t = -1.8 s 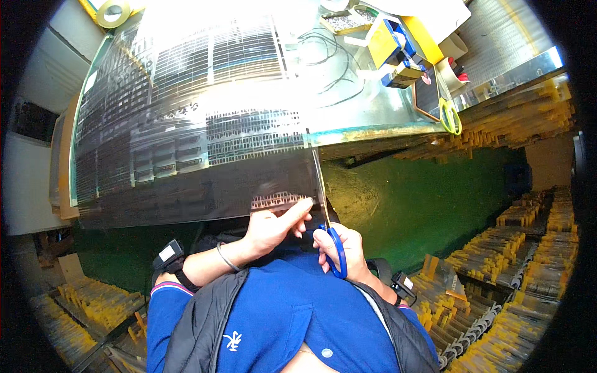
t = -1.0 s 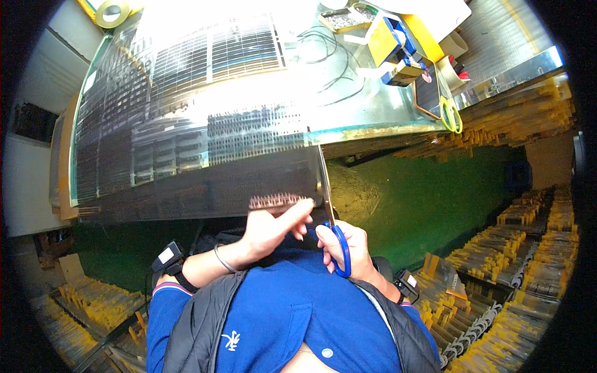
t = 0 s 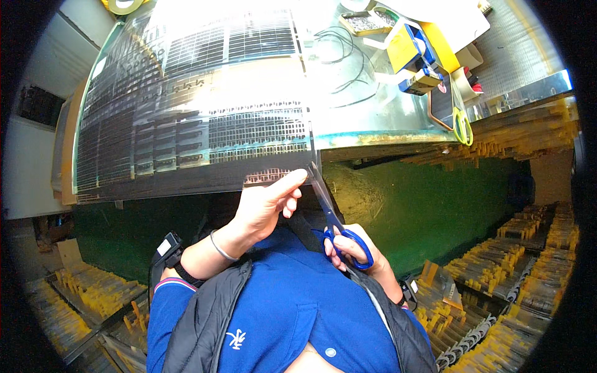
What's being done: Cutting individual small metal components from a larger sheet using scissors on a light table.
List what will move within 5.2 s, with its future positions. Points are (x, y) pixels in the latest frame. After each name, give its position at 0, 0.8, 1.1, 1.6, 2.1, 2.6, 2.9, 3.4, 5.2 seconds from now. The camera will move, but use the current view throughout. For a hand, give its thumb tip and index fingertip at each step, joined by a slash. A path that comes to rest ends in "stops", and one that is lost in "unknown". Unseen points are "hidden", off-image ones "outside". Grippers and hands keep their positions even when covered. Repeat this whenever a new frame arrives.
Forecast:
blue-handled scissors: (332, 219) (330, 223) (332, 224) (335, 218) (336, 216) (342, 219) (368, 165) (391, 164) (382, 176)
dark metal sheet with fine mesh and knife-shaped parts: (185, 149) (193, 159) (196, 162) (201, 168) (201, 170) (201, 163) (186, 167) (181, 168) (181, 43)
dark metal sheet with long strips and rings: (191, 56) (191, 56) (191, 56) (191, 56) (191, 56) (191, 56) (191, 56) (191, 56) (183, 74)
left hand: (300, 175)/(300, 179) (311, 190)/(314, 190) (313, 196)/(317, 197) (321, 212)/(326, 223) (324, 212)/(329, 223) (318, 198)/(324, 205) (292, 208)/(301, 213) (88, 217)/(90, 214) (166, 109)/(183, 84)
right hand: (331, 240)/(330, 252) (315, 235)/(330, 246) (317, 236)/(331, 248) (321, 230)/(329, 236) (322, 231)/(326, 234) (329, 226)/(329, 239) (333, 191)/(339, 182) (366, 178)/(366, 180) (361, 188)/(358, 189)

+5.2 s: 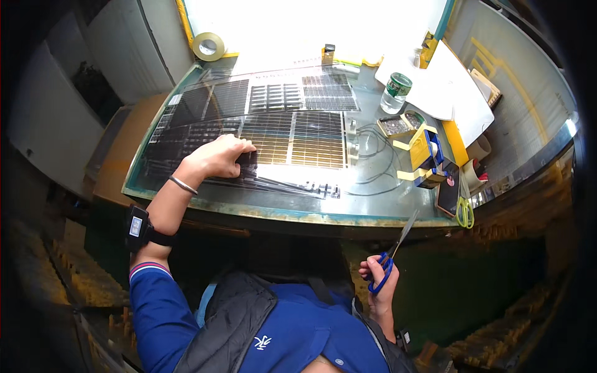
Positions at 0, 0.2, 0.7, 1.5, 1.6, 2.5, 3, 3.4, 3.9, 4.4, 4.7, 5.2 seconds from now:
blue-handled scissors: (392, 252) (391, 254) (388, 252) (384, 239) (382, 238) (387, 236) (358, 271) (356, 275) (350, 279) stops
dark metal sheet with long strips and rings: (250, 140) (250, 139) (250, 138) (245, 191) (247, 199) (237, 175) (241, 183) (247, 188) (248, 187) (251, 192) (250, 193) (249, 200)
left hand: (235, 165)/(252, 149) (236, 163)/(252, 148) (241, 163)/(249, 151) (230, 230)/(237, 222) (235, 237)/(240, 229) (229, 220)/(241, 213) (331, 211)/(344, 235) (343, 235)/(346, 236) (344, 238)/(347, 240) (345, 242)/(349, 244) (345, 248)/(345, 251) (342, 260)/(341, 267)
right hand: (374, 259)/(371, 260) (372, 259)/(370, 260) (370, 259)/(369, 259) (366, 248)/(359, 249) (355, 250)/(361, 246) (369, 242)/(364, 241) (368, 284)/(332, 287) (371, 283)/(332, 300) (353, 285)/(330, 302) (337, 289)/(331, 301) (339, 289)/(335, 299) (341, 289)/(336, 299)

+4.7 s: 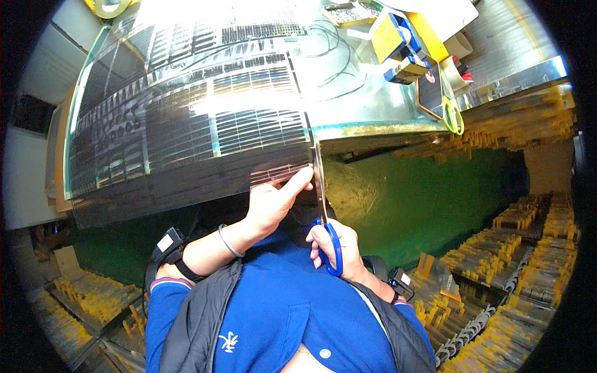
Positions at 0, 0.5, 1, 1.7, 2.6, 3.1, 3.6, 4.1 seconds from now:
blue-handled scissors: (325, 216) (326, 217) (328, 215) (338, 217) (325, 217) (325, 223) (325, 220) (330, 213)
dark metal sheet with long strips and rings: (177, 136) (177, 146) (181, 155) (178, 153) (173, 136) (175, 141) (180, 149) (187, 162)
left hand: (307, 175)/(309, 177) (307, 191)/(309, 199) (311, 210)/(313, 218) (303, 206)/(304, 217) (292, 172)/(293, 182) (300, 177)/(301, 181) (305, 188)/(307, 192) (314, 208)/(317, 223)
right hand: (312, 229)/(311, 240) (315, 229)/(313, 241) (318, 227)/(314, 240) (322, 229)/(324, 239) (320, 238)/(321, 248) (310, 236)/(325, 250) (309, 233)/(324, 243) (313, 226)/(321, 229)

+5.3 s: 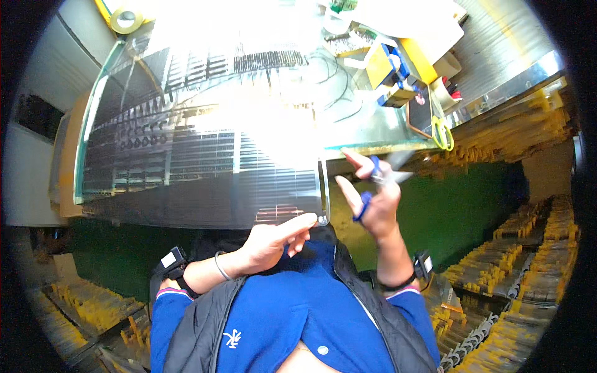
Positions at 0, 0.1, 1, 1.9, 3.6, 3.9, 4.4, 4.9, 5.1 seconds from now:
blue-handled scissors: (381, 181) (333, 156) (356, 101) (333, 223) (325, 234) (327, 232) (327, 231) (331, 233) (324, 236)
dark metal sheet with long strips and rings: (196, 168) (199, 165) (173, 111) (193, 131) (190, 159) (192, 163) (193, 173) (186, 153) (185, 147)
left hand: (307, 218)/(314, 226) (308, 220)/(314, 227) (293, 200)/(308, 198) (310, 177)/(314, 178) (310, 209)/(312, 215) (308, 216)/(311, 222) (310, 228)/(311, 238) (296, 201)/(300, 207) (286, 187)/(289, 195)
right hand: (348, 178)/(362, 176) (336, 157)/(342, 150) (321, 123)/(334, 122) (350, 240)/(311, 255) (316, 244)/(315, 258) (316, 244)/(316, 257) (318, 240)/(317, 255) (320, 245)/(323, 255) (317, 252)/(322, 257)

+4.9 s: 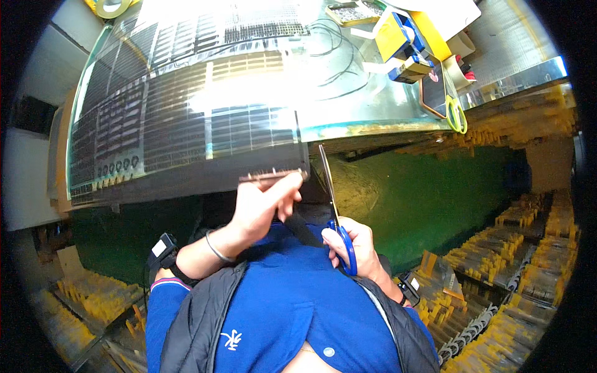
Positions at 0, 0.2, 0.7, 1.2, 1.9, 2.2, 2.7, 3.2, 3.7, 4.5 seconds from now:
blue-handled scissors: (336, 217) (328, 219) (327, 214) (327, 218) (325, 217) (326, 217) (331, 208) (331, 209) (365, 193) (306, 171)
dark metal sheet with long strips and rings: (173, 135) (171, 129) (171, 128) (172, 134) (177, 144) (179, 147) (187, 156) (189, 159) (180, 131) (76, 158)
left hand: (297, 182)/(301, 189) (286, 168)/(289, 176) (282, 166)/(286, 175) (294, 170)/(293, 178) (305, 180)/(306, 190) (307, 184)/(308, 194) (317, 204)/(317, 219) (318, 207)/(317, 222) (143, 203)/(158, 193) unknown
right hand: (324, 230)/(327, 241) (320, 237)/(326, 242) (325, 233)/(326, 240) (317, 235)/(324, 247) (311, 230)/(328, 240) (313, 230)/(330, 240) (317, 223)/(323, 224) (318, 224)/(324, 228) (344, 205)/(339, 208) (279, 199)/(289, 192)

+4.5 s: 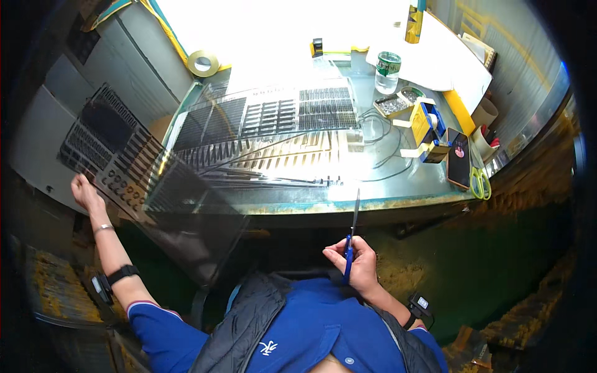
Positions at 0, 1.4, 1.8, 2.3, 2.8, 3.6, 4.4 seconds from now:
blue-handled scissors: (352, 234) (368, 253) (369, 260) (365, 262) (365, 269) stops
dark metal sheet with long strips and rings: (159, 182) (249, 175) (259, 179) (265, 182) (262, 189) (261, 196) (260, 207)
left hand: (82, 174)/(83, 174) (336, 218)/(343, 225) (352, 219)/(356, 223) (361, 223)/(365, 227) (358, 228)/(361, 231) (354, 246)/(358, 248) (353, 265)/(357, 267)
right hand: (328, 253)/(337, 249) (362, 273)/(350, 271) (385, 268)/(348, 290) (365, 271)/(349, 287) (354, 275)/(353, 290) (353, 278)/(356, 292) (357, 275)/(355, 286)

